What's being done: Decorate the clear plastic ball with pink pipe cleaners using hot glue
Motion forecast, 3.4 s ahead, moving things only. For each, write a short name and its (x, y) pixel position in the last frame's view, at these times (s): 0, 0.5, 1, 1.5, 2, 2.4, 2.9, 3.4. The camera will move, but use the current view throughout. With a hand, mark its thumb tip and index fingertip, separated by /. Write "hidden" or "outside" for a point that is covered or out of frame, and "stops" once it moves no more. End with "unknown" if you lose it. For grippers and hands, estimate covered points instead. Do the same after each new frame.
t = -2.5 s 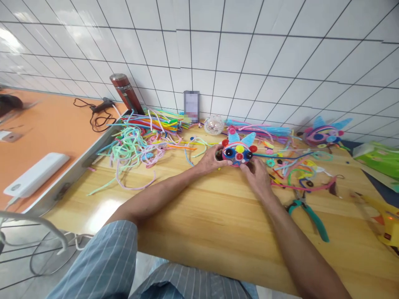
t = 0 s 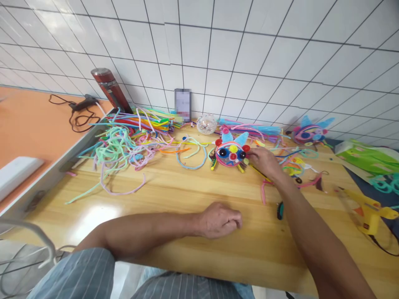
small pink button: hidden (255, 150) (256, 145) (257, 138) (248, 135) (246, 135) (258, 136) (256, 202)
left hand: (234, 223)/(238, 230) (235, 224)/(241, 230) (237, 223)/(240, 229) (247, 239)/(247, 242) (252, 246)/(253, 247) (253, 246)/(253, 248) (251, 230)/(257, 232) (258, 207)/(252, 203)
right hand: (251, 155)/(245, 155) (256, 155)/(255, 155) (254, 159)/(253, 158) (253, 137)/(255, 137) (249, 135)/(251, 136) (247, 135)/(249, 136) (258, 138)/(261, 140) (254, 202)/(259, 205)

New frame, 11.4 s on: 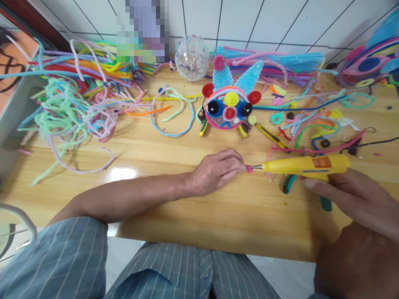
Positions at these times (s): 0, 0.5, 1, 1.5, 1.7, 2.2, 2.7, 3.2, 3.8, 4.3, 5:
small pink button: (249, 169) (249, 167) (253, 160) (258, 161) (259, 158) (251, 135) (284, 65) (264, 68) (259, 70) (261, 68) (260, 66)
yellow hot glue gun: (315, 166) outside outside stops
left hand: (242, 170)/(248, 171) (243, 167)/(241, 170) (256, 168)/(241, 161) (263, 177)/(245, 160) (262, 169)/(248, 159) (254, 143)/(243, 141) (216, 79)/(212, 77) (224, 82)/(222, 66) (224, 84)/(222, 73) stops
right hand: (300, 178)/(301, 177) outside (388, 189)/(382, 191) (268, 162)/(274, 157) (262, 158)/(267, 157) (251, 135)/(260, 134) (289, 70)/(287, 76) (268, 67)/(267, 74) (263, 67)/(266, 73) (263, 67)/(268, 72) (262, 64)/(263, 66)

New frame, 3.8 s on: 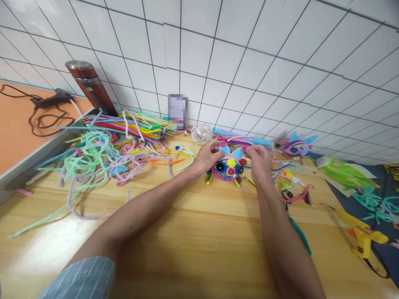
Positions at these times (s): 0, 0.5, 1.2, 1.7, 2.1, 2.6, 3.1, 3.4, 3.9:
left hand: (225, 153)/(223, 147) (225, 154)/(223, 148) (225, 154)/(223, 148) (226, 154)/(223, 148) (225, 154)/(223, 148) (226, 154)/(223, 148) (226, 145)/(224, 148) (228, 146)/(226, 149) (217, 138)/(221, 147)
right hand: (246, 148)/(247, 151) (246, 148)/(248, 150) (246, 147)/(245, 147) (242, 147)/(242, 150) (246, 145)/(243, 147) (242, 147)/(241, 150) (246, 144)/(242, 148) (242, 147)/(240, 151) (261, 151)/(254, 153)

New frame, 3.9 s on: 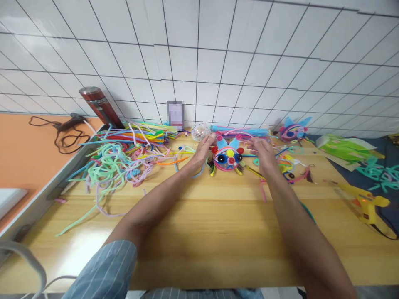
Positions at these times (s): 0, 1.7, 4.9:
right hand: (254, 138)/(250, 142) (242, 162)/(242, 154) (230, 170)/(233, 163)

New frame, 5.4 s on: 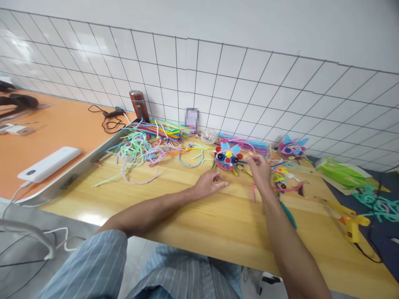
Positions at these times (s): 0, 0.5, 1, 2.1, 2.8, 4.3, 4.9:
plastic ball decorated as a face with blue ears: (227, 158) (226, 164) (235, 142) (244, 115) (231, 109) (238, 126) (237, 130)
small pink button: (241, 145) (243, 153) (253, 118) (269, 87) (253, 76) (256, 105) (257, 109)
left hand: (228, 182)/(219, 179) (222, 170)/(220, 163) (227, 149)/(220, 144) (237, 121)/(233, 120) (231, 119)/(225, 114) (235, 134)/(229, 132) (235, 138)/(230, 137)
right hand: (248, 157)/(248, 159) (230, 170)/(232, 163) (234, 155)/(245, 147) (210, 187)/(207, 184) (211, 189)/(207, 186) stops

